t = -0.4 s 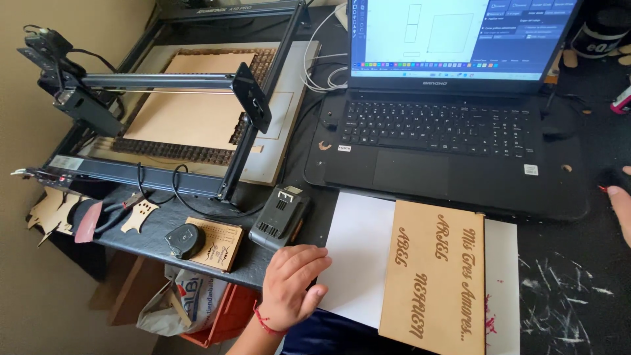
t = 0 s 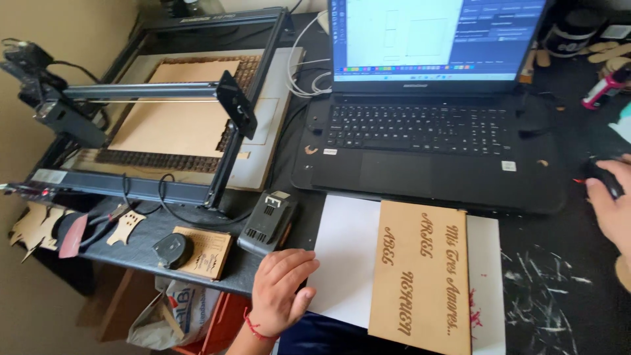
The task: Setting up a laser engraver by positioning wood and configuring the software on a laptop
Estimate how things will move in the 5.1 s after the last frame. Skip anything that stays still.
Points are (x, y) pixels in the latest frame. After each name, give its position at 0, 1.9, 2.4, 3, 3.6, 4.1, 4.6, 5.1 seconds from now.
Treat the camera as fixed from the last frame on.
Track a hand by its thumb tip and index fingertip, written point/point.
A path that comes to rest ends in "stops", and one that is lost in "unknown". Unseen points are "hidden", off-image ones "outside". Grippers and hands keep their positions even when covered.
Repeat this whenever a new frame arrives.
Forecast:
left hand: (311, 293)/(317, 264) (313, 290)/(317, 264) (313, 288)/(317, 262) (312, 291)/(319, 264) (391, 173)/(396, 150) (426, 156)/(418, 136) (430, 159)/(417, 137) (433, 156)/(414, 143)

